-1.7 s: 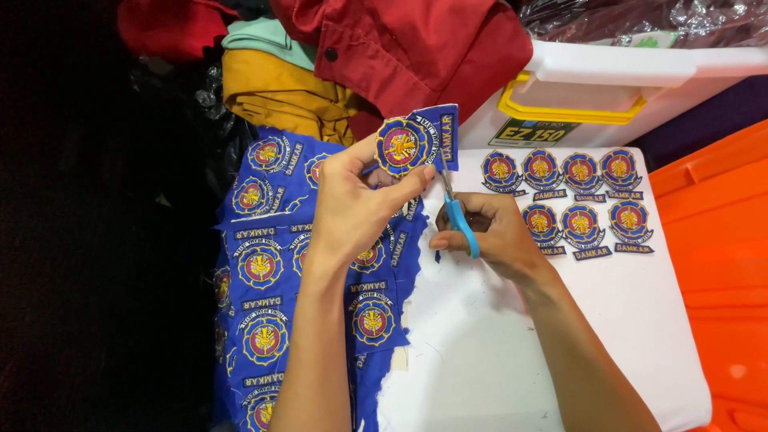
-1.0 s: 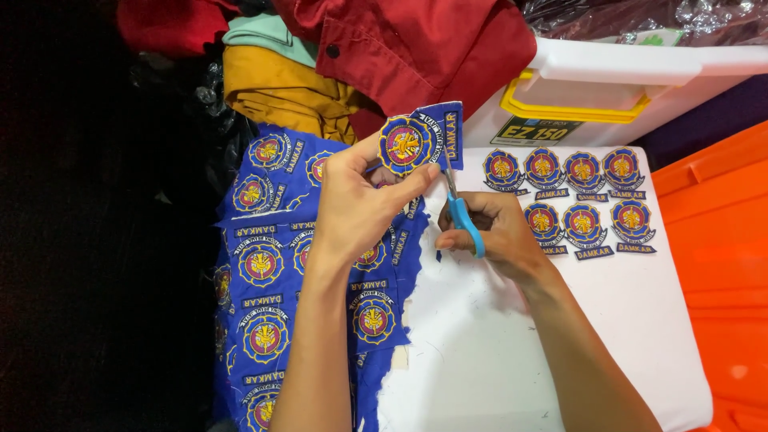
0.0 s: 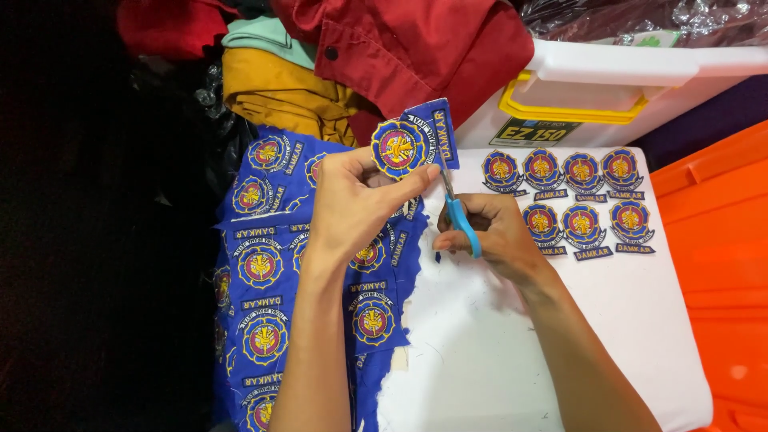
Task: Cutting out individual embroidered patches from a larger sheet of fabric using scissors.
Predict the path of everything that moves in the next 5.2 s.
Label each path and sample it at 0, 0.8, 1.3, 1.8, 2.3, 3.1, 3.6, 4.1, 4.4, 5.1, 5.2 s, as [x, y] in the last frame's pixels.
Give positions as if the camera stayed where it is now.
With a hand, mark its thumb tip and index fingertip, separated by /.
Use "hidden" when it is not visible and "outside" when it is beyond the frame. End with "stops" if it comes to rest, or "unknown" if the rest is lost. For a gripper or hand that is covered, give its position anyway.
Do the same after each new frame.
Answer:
blue-handled scissors: [454, 208] [452, 211] [453, 212] [453, 212] [455, 211] [453, 210] [454, 210] [454, 210] [453, 210] [459, 221] [471, 222]
blue embroidered DAMKAR patch: [413, 142] [410, 150] [413, 152] [412, 152] [417, 154] [413, 153] [416, 155] [414, 155] [413, 155] [412, 170] [403, 160]
left hand: [438, 172]/[426, 177] [435, 173]/[417, 195] [439, 173]/[426, 194] [440, 175]/[428, 193] [447, 175]/[433, 194] [439, 177]/[431, 192] [443, 179]/[434, 194] [443, 179]/[435, 193] [442, 180]/[434, 194] [444, 200]/[433, 203] [433, 189]/[422, 197]
right hand: [431, 242]/[451, 241] [427, 247]/[446, 239] [428, 251]/[447, 239] [429, 247]/[445, 240] [431, 247]/[446, 238] [430, 246]/[448, 241] [429, 247]/[449, 240] [429, 245]/[454, 244] [429, 246]/[454, 245] [442, 269]/[458, 253] [472, 282]/[482, 261]

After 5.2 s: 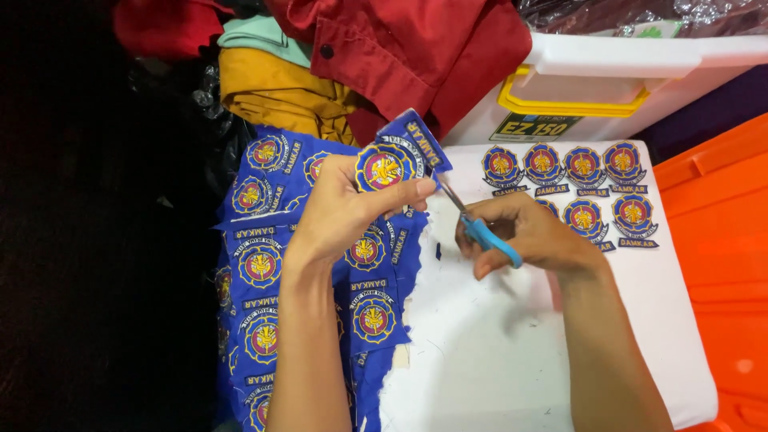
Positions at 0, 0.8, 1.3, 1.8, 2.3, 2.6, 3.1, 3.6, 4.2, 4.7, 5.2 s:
blue-handled scissors: [469, 220] [547, 164] [524, 182] [507, 185] [485, 196] [474, 212] [469, 204] stops
blue embroidered DAMKAR patch: [398, 158] [462, 186] [461, 217] [439, 208] [435, 192] [436, 194] [432, 197] [432, 195] stops
left hand: [429, 187]/[419, 196] [470, 280]/[467, 267] [475, 206]/[477, 183] [442, 190]/[437, 168] [430, 168]/[426, 152] [436, 173]/[432, 153] [442, 175]/[435, 157] [447, 172]/[439, 157] [442, 167]/[436, 154] [455, 159]/[447, 148] [451, 162]/[445, 152]
right hand: [471, 280]/[481, 259] [493, 175]/[504, 180] [482, 212]/[491, 205] [472, 217]/[501, 204] [460, 243]/[471, 221] [437, 245]/[444, 212] [435, 252]/[445, 221] [432, 247]/[444, 222] [437, 237]/[449, 215] [437, 235]/[451, 219] [434, 235]/[455, 222]

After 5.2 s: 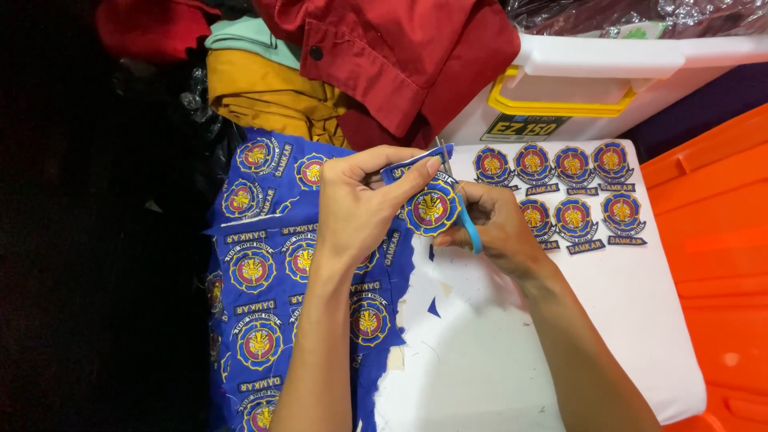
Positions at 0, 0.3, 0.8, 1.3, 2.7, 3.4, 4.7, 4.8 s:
blue embroidered DAMKAR patch: [425, 193] [424, 192] [428, 194] [434, 189] [433, 194] [427, 195] [422, 208] [420, 209]
left hand: [440, 163]/[434, 153] [442, 163]/[436, 152] [447, 168]/[440, 154] [433, 162]/[429, 154] [434, 167]/[430, 159] [438, 166]/[432, 155] [440, 178]/[435, 168] [436, 179]/[433, 170]

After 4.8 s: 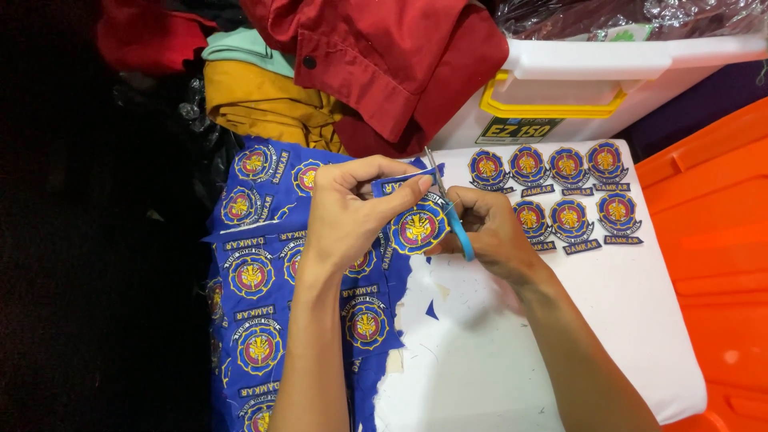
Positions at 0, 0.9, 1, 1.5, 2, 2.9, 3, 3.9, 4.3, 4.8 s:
blue-handled scissors: [449, 208] [468, 197] [460, 201] [443, 211] stops
blue embroidered DAMKAR patch: [414, 212] [381, 189] [377, 188] [367, 162] [371, 159] stops
left hand: [429, 182]/[425, 174] [414, 189]/[402, 158] [406, 178]/[403, 151] [391, 167]/[369, 110] [403, 164]/[380, 148] [411, 166]/[388, 149] stops
right hand: [418, 247]/[446, 234] [442, 231]/[468, 225] [441, 239]/[467, 230] [422, 254]/[444, 239] [417, 255]/[439, 234] [419, 254]/[436, 234] [419, 254]/[434, 233] [420, 254]/[434, 234] [418, 251]/[435, 235] [419, 249]/[444, 239]

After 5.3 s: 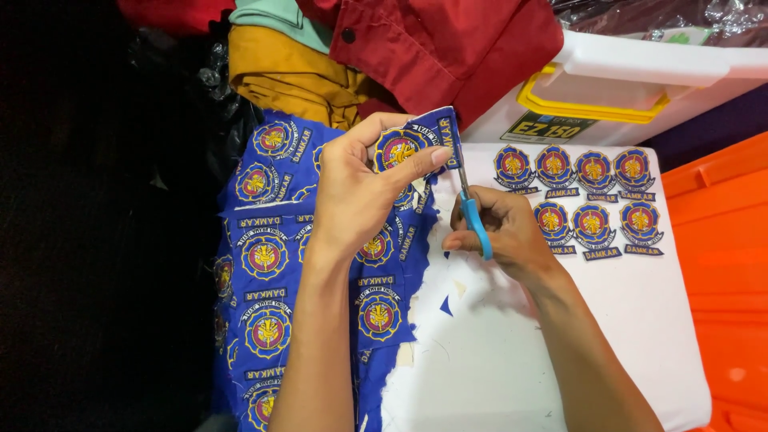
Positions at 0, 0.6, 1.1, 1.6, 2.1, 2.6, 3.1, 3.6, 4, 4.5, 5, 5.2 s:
blue embroidered DAMKAR patch: [414, 146] [414, 148] [415, 146] [418, 150] [420, 152] [421, 152] [422, 156] [423, 157] [427, 160] [427, 161] stops
left hand: [447, 152]/[428, 135] [449, 154]/[432, 138] [449, 154]/[434, 137] [452, 157]/[437, 140] [451, 160]/[437, 140] [453, 160]/[438, 139] [455, 163]/[439, 144] [456, 167]/[439, 144] [462, 169]/[444, 149] [461, 171]/[445, 151] [460, 168]/[447, 152] [450, 166]/[439, 156]

